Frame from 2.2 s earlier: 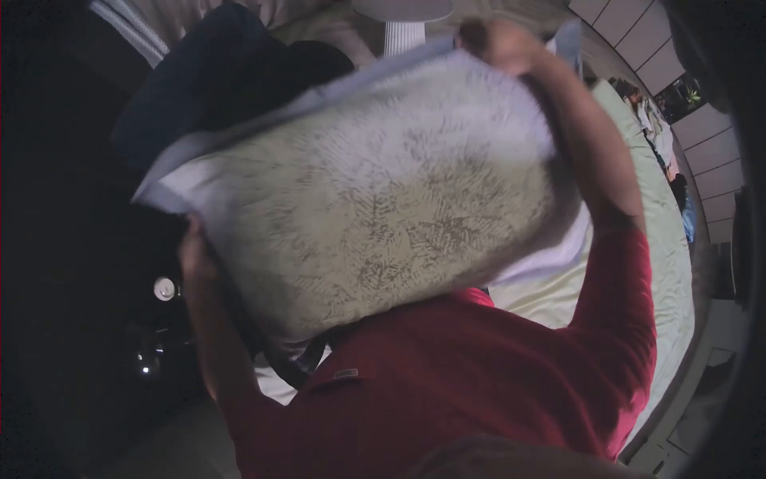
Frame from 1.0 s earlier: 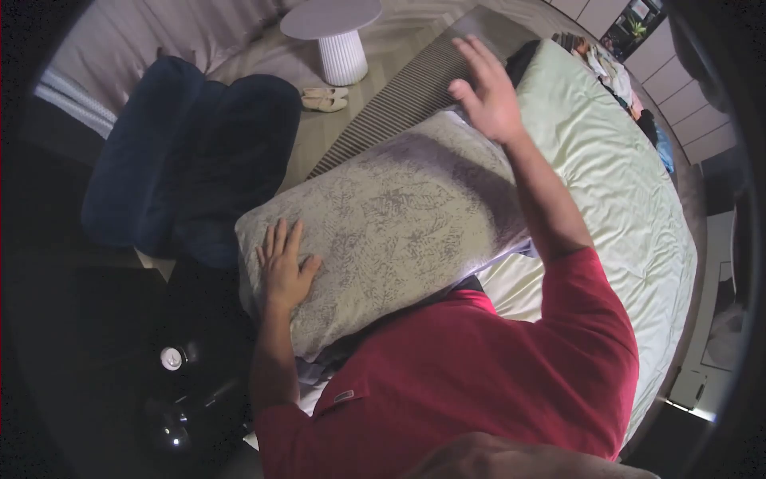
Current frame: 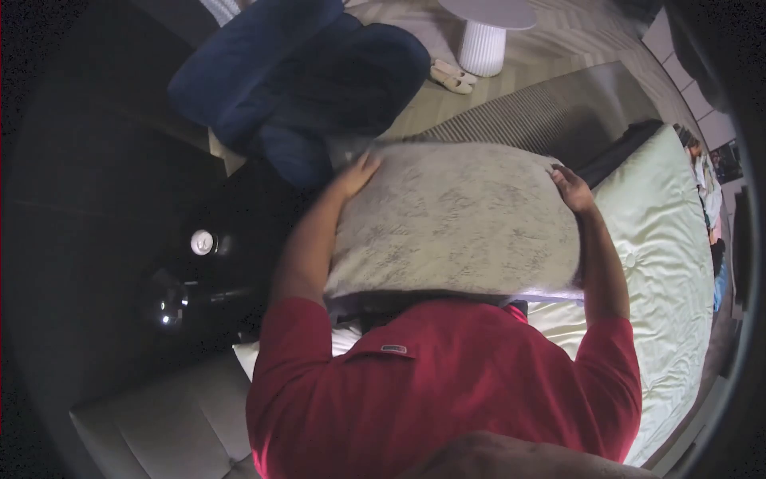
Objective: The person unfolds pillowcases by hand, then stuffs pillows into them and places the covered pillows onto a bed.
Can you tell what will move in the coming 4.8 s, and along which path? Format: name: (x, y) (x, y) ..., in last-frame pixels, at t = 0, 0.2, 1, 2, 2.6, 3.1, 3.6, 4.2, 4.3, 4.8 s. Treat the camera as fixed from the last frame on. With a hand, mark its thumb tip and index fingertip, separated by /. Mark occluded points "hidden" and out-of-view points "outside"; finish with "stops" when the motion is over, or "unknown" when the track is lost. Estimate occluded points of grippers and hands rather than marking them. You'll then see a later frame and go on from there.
pillow in leaf-patterned pillowcase: (455, 222) (465, 213) (487, 209) (477, 219) (464, 218) (464, 219) (463, 204) (463, 212) (467, 212) (444, 171)
left hand: (375, 152)/(362, 135) (365, 152)/(357, 165) (381, 190)/(373, 159) (344, 252)/(332, 233) (399, 163)/(390, 145) (387, 146)/(379, 150) (340, 158)/(334, 159) (340, 208)/(337, 218) (341, 206)/(334, 216) (316, 188)/(312, 185)
right hand: (555, 170)/(555, 167) (567, 173)/(568, 169) (583, 193)/(587, 176) (594, 225)/(592, 218) (528, 183)/(525, 158) (545, 155)/(549, 162) (562, 135)/(574, 130) (582, 178)/(559, 184) (593, 175)/(570, 178) (569, 170)/(553, 160)

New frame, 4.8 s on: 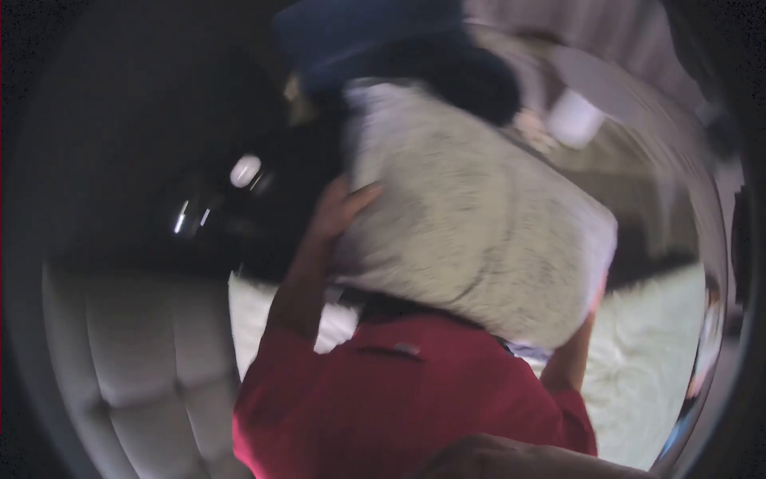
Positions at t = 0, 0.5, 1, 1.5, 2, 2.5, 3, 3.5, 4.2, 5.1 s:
pillow in leaf-patterned pillowcase: (473, 216) (403, 229) (281, 321) (275, 397) (271, 391) (258, 385) (266, 375) outside stops
left hand: (355, 195)/(352, 190) (297, 278)/(286, 270) (245, 450)/(245, 454) outside (229, 464)/(222, 477) (194, 344)/(185, 344) (204, 314)/(201, 316) (254, 258)/(240, 243) (519, 233)/(523, 221) (550, 322)/(570, 322)
right hand: (584, 246)/(572, 233) (556, 189)/(554, 180) (326, 187)/(326, 188) (283, 340)/(254, 333) (291, 342)/(263, 323) (295, 332)/(287, 328) (316, 327)/(298, 312) (389, 264)/(380, 243) (572, 318)/(590, 319) (570, 335)/(586, 331)

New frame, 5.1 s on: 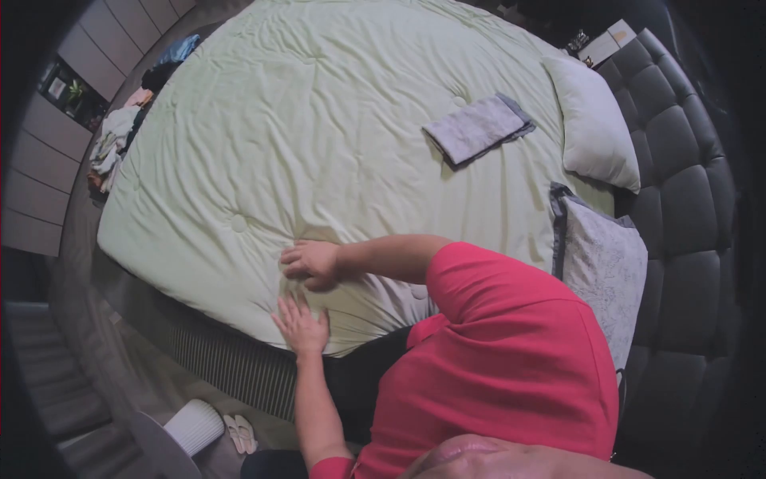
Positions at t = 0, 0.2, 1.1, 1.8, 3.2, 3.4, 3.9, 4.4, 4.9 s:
gray pillowcase with patterned front: (479, 129) (479, 129) (484, 131) (331, 202) (366, 195) (349, 213) (357, 212) (357, 209) (314, 239)
left hand: (328, 310)/(303, 293) (326, 319)/(302, 299) (332, 300)/(310, 287) (311, 287)/(312, 285) (357, 278)/(357, 265) (336, 308)/(337, 303) (410, 267)/(399, 260) (395, 255)/(394, 256) (267, 343)/(266, 341)
right hand: (312, 284)/(289, 272) (389, 186)/(390, 168) (481, 104)/(490, 109) (294, 240)/(282, 232) (301, 104)/(293, 101) (308, 159)/(297, 144) (435, 192)/(440, 202) (430, 192)/(432, 203) (417, 227)/(421, 223)

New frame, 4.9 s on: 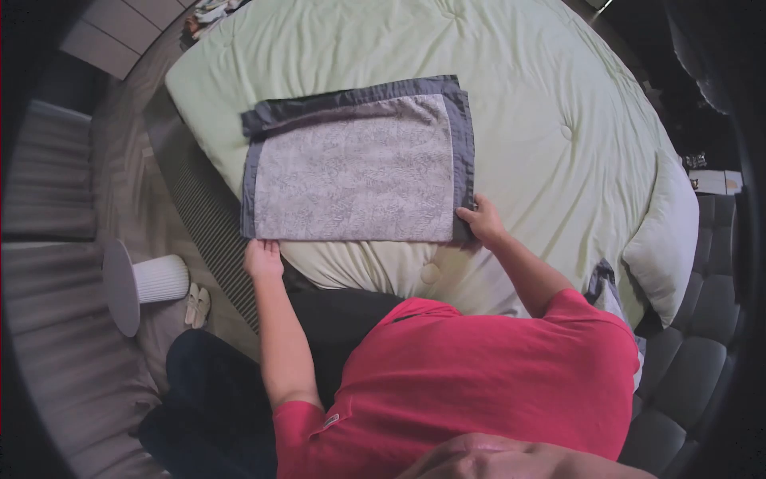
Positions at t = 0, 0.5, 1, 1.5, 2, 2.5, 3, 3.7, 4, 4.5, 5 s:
gray pillowcase with patterned front: (357, 165) (354, 170) (346, 172) (352, 187) (346, 202) (321, 177) (279, 11) (367, 141) (357, 125) (363, 126) (358, 141)
left hand: (260, 235)/(260, 232) (260, 242)/(245, 246) (281, 243)/(258, 236) (284, 286)/(302, 269) (303, 299)/(302, 286) (185, 263)/(197, 259) (45, 138)/(44, 134) (242, 264)/(247, 257) (238, 268)/(245, 258) (237, 223)/(238, 224) (226, 219)/(232, 216)
right hand: (459, 210)/(465, 209) (462, 132)/(470, 141) (428, 114)/(433, 119) (343, 311)/(334, 304) (430, 103)/(439, 87) (421, 46)/(419, 53) unknown

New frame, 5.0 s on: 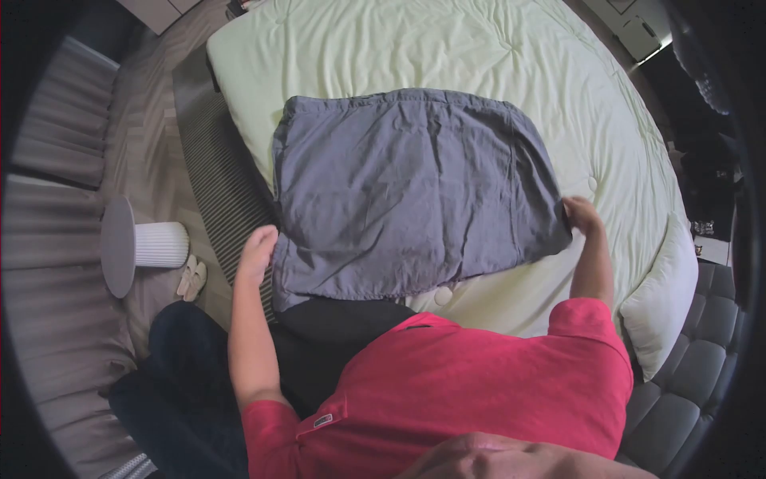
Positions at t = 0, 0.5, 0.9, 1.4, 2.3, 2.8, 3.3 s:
gray pillowcase with patterned front: (413, 195) (403, 188) (404, 190) (405, 196) (429, 212) (420, 204) (427, 207)
left hand: (274, 236)/(278, 231) (290, 251)/(290, 255) (288, 279)/(287, 269) (279, 272)/(274, 265) (284, 281)/(279, 275) stops
right hand: (560, 205)/(563, 211) (515, 127)/(519, 102) (525, 126)/(522, 119) (530, 135)/(548, 118) (562, 240)/(558, 239) (626, 300)/(619, 311) (633, 288)/(635, 287)

